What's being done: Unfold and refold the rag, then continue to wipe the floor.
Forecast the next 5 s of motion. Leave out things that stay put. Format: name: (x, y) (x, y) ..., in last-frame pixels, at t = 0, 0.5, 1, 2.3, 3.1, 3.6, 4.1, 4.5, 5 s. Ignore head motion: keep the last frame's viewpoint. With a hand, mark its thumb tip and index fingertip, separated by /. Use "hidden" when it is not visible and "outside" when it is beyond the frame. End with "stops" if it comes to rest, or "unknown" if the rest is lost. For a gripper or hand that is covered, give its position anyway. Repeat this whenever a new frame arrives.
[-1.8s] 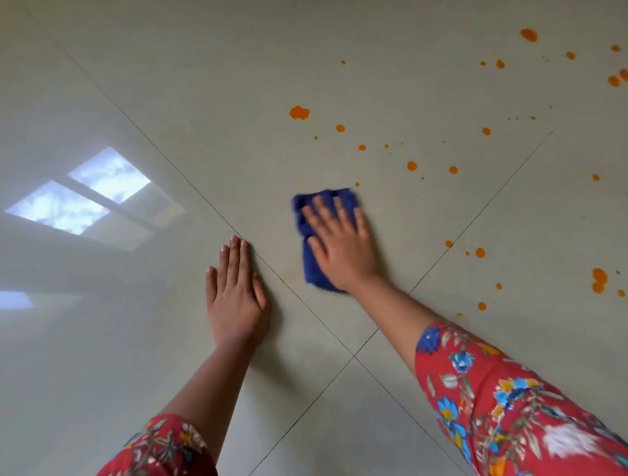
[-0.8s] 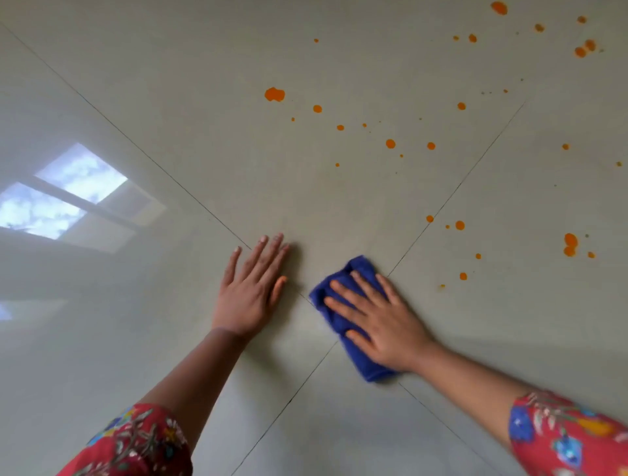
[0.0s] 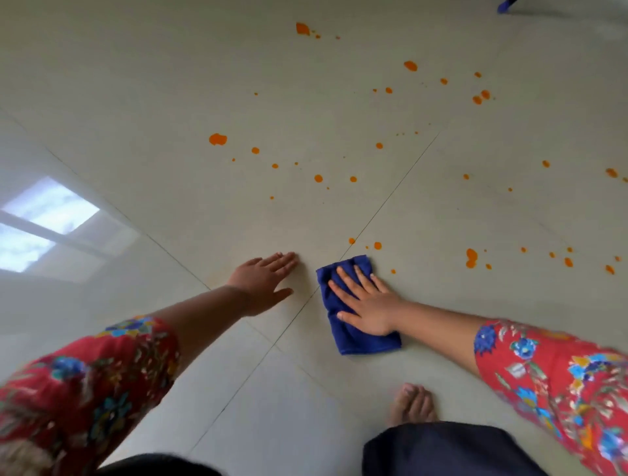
blue rag: (357, 305) (354, 267) (350, 275) (322, 225) (300, 199) (296, 176) (230, 164) (217, 171) (265, 175)
left hand: (295, 284)/(298, 250) (311, 272)/(305, 243) (309, 261)/(318, 234) (250, 196)/(246, 176) (204, 172)/(190, 147) (194, 175)/(181, 152) (177, 174)/(158, 158) (178, 171)/(161, 160) (184, 180)/(164, 157)
right hand: (336, 308)/(331, 277) (342, 268)/(339, 244) (340, 282)/(330, 256) (313, 230)/(302, 207) (291, 207)/(276, 186) (279, 182)/(273, 160) (216, 172)/(202, 155) (198, 180)/(181, 165) (250, 186)/(231, 169)

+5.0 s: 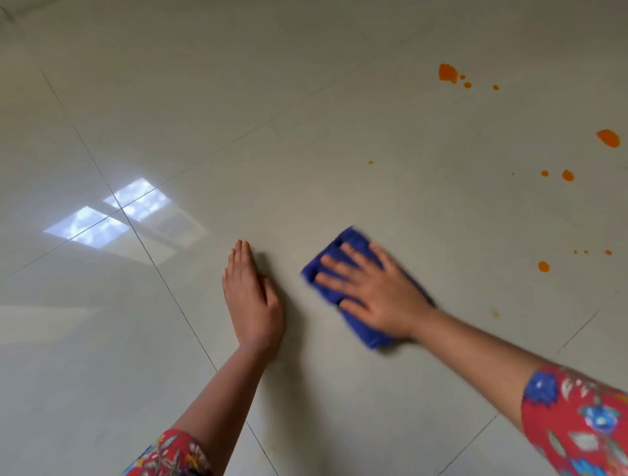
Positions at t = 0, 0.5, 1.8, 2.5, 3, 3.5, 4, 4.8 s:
blue rag: (364, 288) (396, 188) (407, 273) (566, 332) outside (585, 464) outside outside
left hand: (260, 281)/(242, 245) (320, 227)/(309, 197) (320, 227)/(311, 195) (443, 347)/(454, 297) (461, 368)/(474, 324) (541, 426)/(562, 390) (596, 408)/(574, 355) outside
right hand: (341, 298)/(321, 270) (371, 179)/(374, 158) (382, 279)/(368, 246) (588, 300)/(569, 288) outside (571, 454)/(571, 415) (600, 469)/(625, 434) outside

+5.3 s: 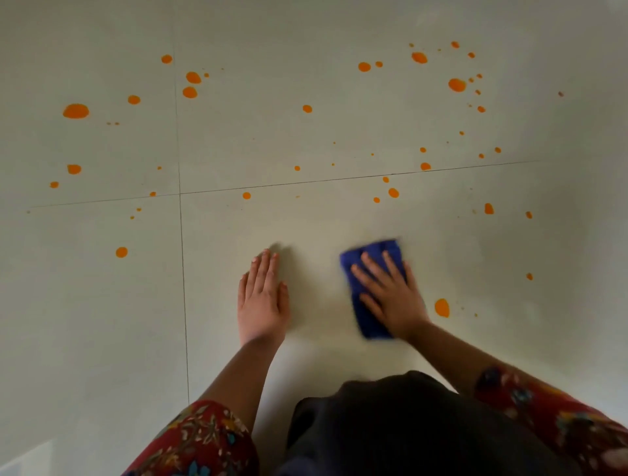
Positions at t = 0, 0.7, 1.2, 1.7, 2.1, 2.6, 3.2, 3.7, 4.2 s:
blue rag: (377, 289) (386, 304) (480, 310) (453, 276) (478, 277) (505, 274) (511, 271) (508, 249) (505, 233)
left hand: (280, 283)/(272, 254) (309, 279)/(295, 249) (373, 298)/(361, 260) (371, 299)/(359, 264) (396, 282)/(379, 253) (414, 266)/(407, 227) (431, 262)/(428, 216) (437, 260)/(434, 214) (426, 262)/(419, 217)
right hand: (362, 294)/(356, 263) (378, 303)/(372, 282) (460, 292)/(484, 275) (439, 265)/(451, 246) (464, 265)/(476, 247) (495, 258)/(517, 247) (495, 258)/(505, 240) (493, 240)/(499, 221) (494, 219)/(503, 203)

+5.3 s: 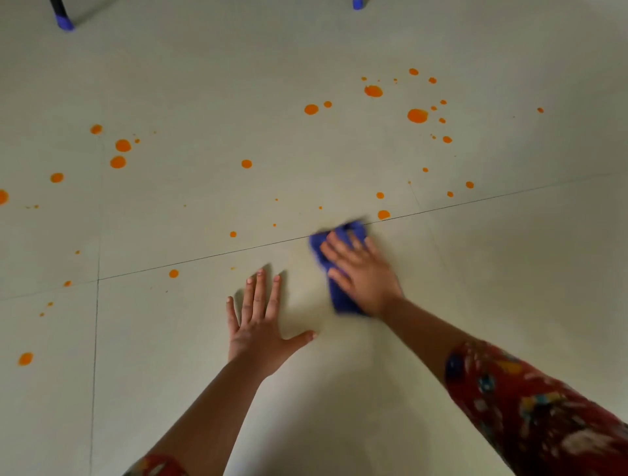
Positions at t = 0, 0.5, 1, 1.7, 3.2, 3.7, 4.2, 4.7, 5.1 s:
blue rag: (346, 267) (364, 263) (384, 261) (352, 221) (208, 223) (206, 268) (224, 280) (174, 285) (106, 374)
left hand: (316, 330)/(273, 272) (314, 330)/(272, 272) (308, 299)/(275, 248) (259, 303)/(225, 260) (201, 311)/(140, 281) (200, 310)/(133, 282) (139, 395)/(88, 331) (52, 430)/(24, 385) (26, 407)/(31, 389)
right hand: (333, 269)/(329, 245) (346, 253)/(354, 230) (368, 251)/(377, 226) (333, 213)/(343, 193) (191, 232)/(180, 213) (188, 278)/(174, 256) (207, 293)/(193, 272) (147, 303)/(136, 269) (73, 352)/(75, 334)

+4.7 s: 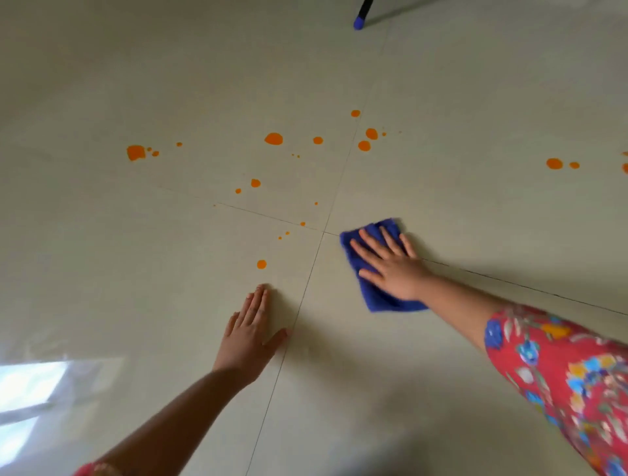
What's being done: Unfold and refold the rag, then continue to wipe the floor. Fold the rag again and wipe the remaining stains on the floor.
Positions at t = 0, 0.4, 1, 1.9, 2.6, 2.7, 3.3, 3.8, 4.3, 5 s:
blue rag: (382, 266) (311, 308) (257, 249) (376, 184) (342, 205) (334, 210) (298, 191) (273, 247) (269, 245) (264, 245)
left hand: (287, 330)/(265, 283) (265, 301)/(270, 290) (232, 237)/(240, 250) (326, 209)/(314, 134) (295, 183)/(289, 166) (308, 189)/(307, 190) (256, 181)/(272, 175) (209, 261)/(208, 243) (201, 260)/(203, 244) (222, 252)/(214, 240)
right hand: (358, 270)/(355, 237) (305, 279)/(302, 265) (302, 228)/(290, 228) (387, 168)/(356, 169) (370, 205)/(378, 180) (364, 198)/(359, 190) (361, 200)/(341, 193) (260, 266)/(250, 243) (258, 253)/(256, 232) (271, 207)/(268, 199)

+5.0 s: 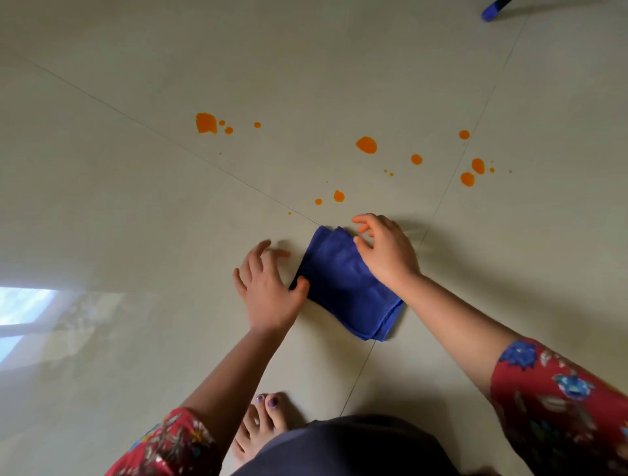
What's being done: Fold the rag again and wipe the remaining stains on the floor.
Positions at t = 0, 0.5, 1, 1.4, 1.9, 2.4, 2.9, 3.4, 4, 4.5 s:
blue rag: (346, 282) (358, 285) (347, 281) (331, 262) (318, 261) (328, 285) (322, 216) (270, 187) (224, 170) (219, 150)
left hand: (299, 280)/(288, 259) (331, 254)/(330, 244) (267, 240)/(261, 212) (253, 241)/(247, 210) (227, 241)/(220, 208) (199, 238)/(192, 210) (192, 219)/(180, 193) (189, 198)/(174, 177) stops
right hand: (359, 235)/(355, 222) (399, 284)/(403, 279) (321, 289)/(313, 258) (305, 264)/(291, 239) (292, 268)/(274, 239) (310, 313)/(284, 295) (293, 218)/(280, 194) (240, 184)/(233, 160) (191, 171)/(180, 151) (186, 150)/(175, 134)

